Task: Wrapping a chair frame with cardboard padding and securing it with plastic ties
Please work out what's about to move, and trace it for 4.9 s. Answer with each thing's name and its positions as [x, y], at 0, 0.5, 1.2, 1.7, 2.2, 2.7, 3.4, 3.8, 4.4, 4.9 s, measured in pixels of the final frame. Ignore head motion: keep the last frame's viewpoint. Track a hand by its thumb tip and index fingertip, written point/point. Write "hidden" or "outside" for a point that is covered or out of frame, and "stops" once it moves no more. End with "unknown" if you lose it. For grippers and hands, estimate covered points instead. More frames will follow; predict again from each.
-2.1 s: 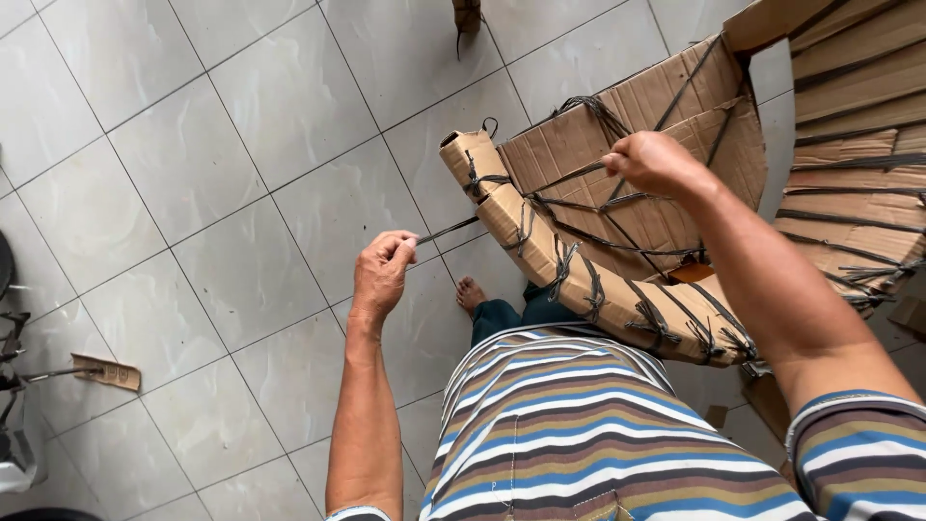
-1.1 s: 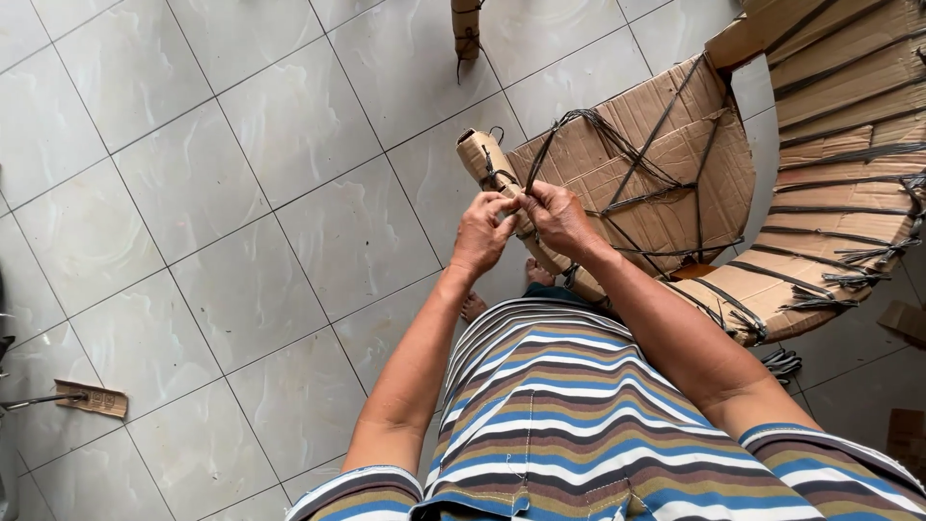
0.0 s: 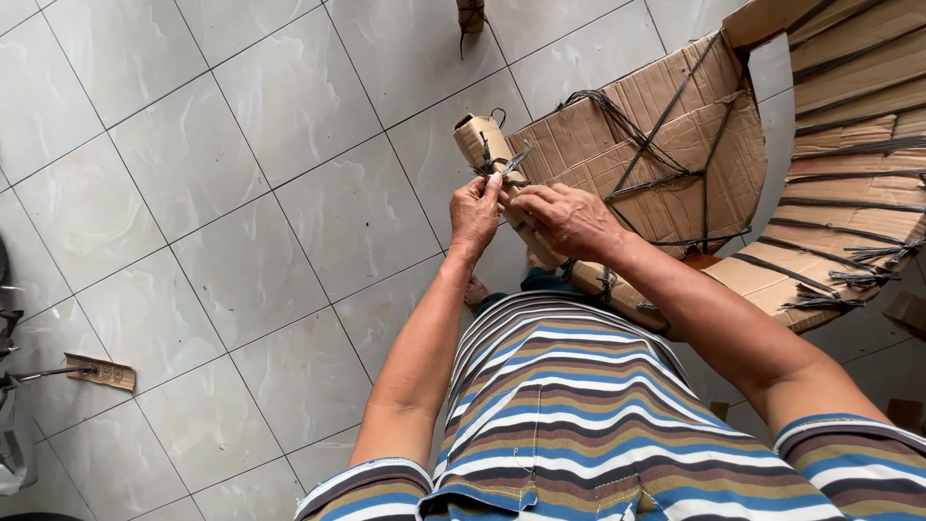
black plastic tie: [506, 174] [500, 183] [493, 191] [510, 213] [504, 208] [511, 206] [535, 185] [506, 173] [508, 181] [503, 174]
left hand: [499, 171]/[507, 194] [509, 178]/[510, 201] [486, 177]/[491, 188] [527, 215]/[508, 215] [488, 195]/[509, 217] [512, 197]/[519, 219] [517, 187]/[518, 181] [521, 189]/[521, 190] [508, 179]/[511, 187] [507, 201]/[491, 168]
right hand: [527, 218]/[519, 205] [514, 196]/[504, 161] [505, 202]/[513, 203] [512, 199]/[516, 204] [513, 196]/[515, 201] [512, 195]/[515, 196] [576, 172]/[577, 174] [530, 151]/[510, 148] [515, 185]/[515, 188] [510, 184]/[512, 179]

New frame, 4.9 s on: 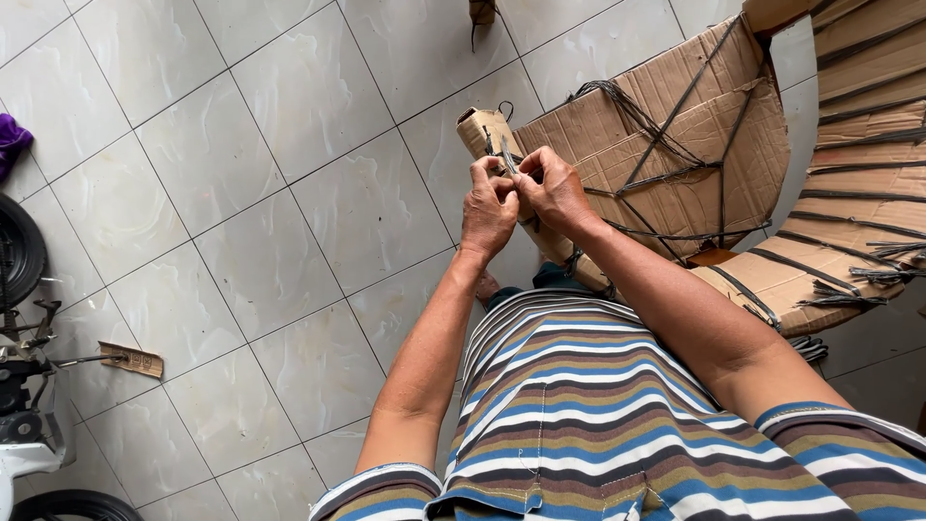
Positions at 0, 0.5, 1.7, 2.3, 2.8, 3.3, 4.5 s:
black plastic tie: [511, 168] [511, 174] [515, 188] [511, 163] stops
black plastic tie: [686, 237] [686, 237] [686, 237] [686, 237] [664, 157] outside [820, 328]
left hand: [514, 195]/[497, 162] [507, 194]/[507, 167] [504, 204]/[499, 206] [555, 150]/[552, 150] [553, 140]/[551, 145] [556, 144]/[551, 149] [409, 198]/[409, 229]
right hand: [516, 178]/[519, 173] [519, 190]/[520, 186] [536, 171]/[540, 176] [647, 221]/[645, 217] [597, 235]/[604, 230] [647, 161]/[644, 158] [818, 194]/[807, 219]

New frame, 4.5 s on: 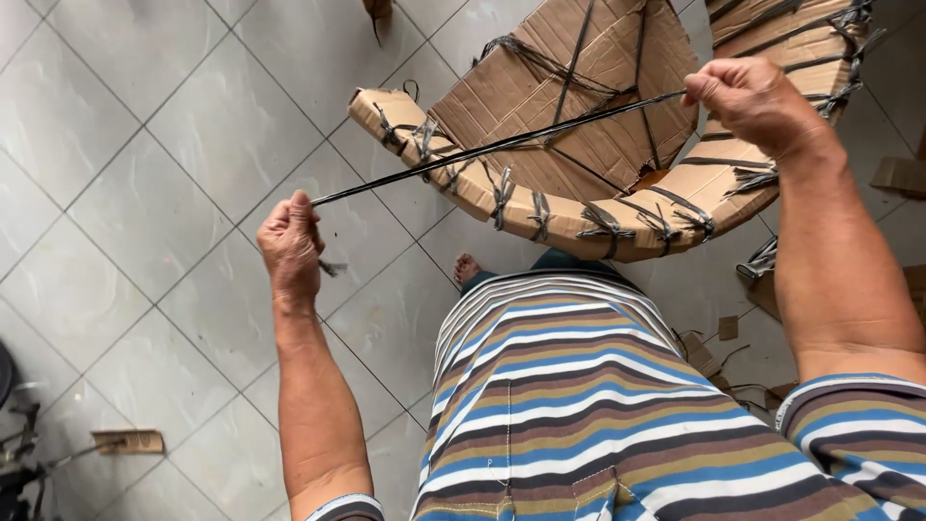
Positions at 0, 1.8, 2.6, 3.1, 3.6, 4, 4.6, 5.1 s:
black plastic tie: [499, 145] [641, 112] [764, 52] [722, 58] [561, 169] [569, 167] [626, 180] [606, 239]
left hand: [301, 192]/[313, 223] [402, 269]/[403, 275] [569, 116]/[592, 112] [488, 244]/[495, 242] [525, 249]/[525, 247] [539, 263]/[538, 253] [565, 246]/[574, 254] [579, 225]/[587, 233]
right hand: [688, 82]/[686, 110] outside [667, 111]/[649, 124] [662, 20]/[662, 23] [564, 196]/[561, 201] [567, 178]/[573, 182] [601, 187]/[603, 184] [585, 236]/[589, 232]

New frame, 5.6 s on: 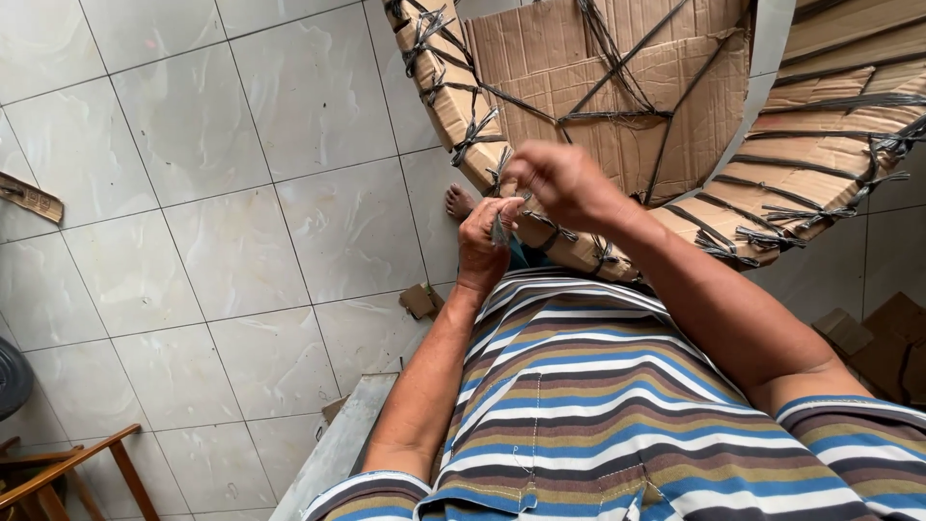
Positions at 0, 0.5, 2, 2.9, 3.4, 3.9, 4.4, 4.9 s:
black plastic tie: [502, 220] [504, 217] [504, 202] [505, 211] [518, 216] [524, 201] [535, 189] [516, 188]
left hand: [510, 205]/[520, 214] [510, 199]/[521, 196] [514, 192]/[518, 203] [497, 174]/[504, 193] [527, 218]/[514, 226] [507, 216]/[502, 231] [533, 198]/[533, 189] [528, 194]/[529, 199]
right hand: [511, 174]/[512, 176] [515, 192]/[523, 190] [521, 214]/[522, 181] [526, 223]/[528, 213] [519, 205]/[519, 212] [548, 172]/[555, 174] [539, 187]/[549, 187] [527, 187]/[515, 184]

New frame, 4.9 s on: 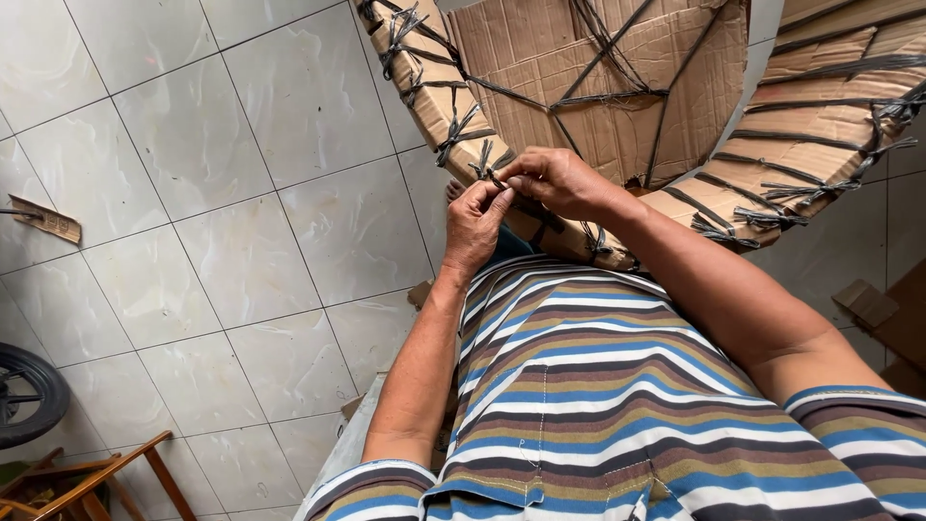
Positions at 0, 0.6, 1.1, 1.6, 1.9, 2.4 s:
left hand: [512, 189]/[514, 194] [494, 175]/[497, 176] [501, 198]/[481, 165] [495, 193]/[494, 179] [504, 196]/[501, 188] [499, 195]/[495, 195]

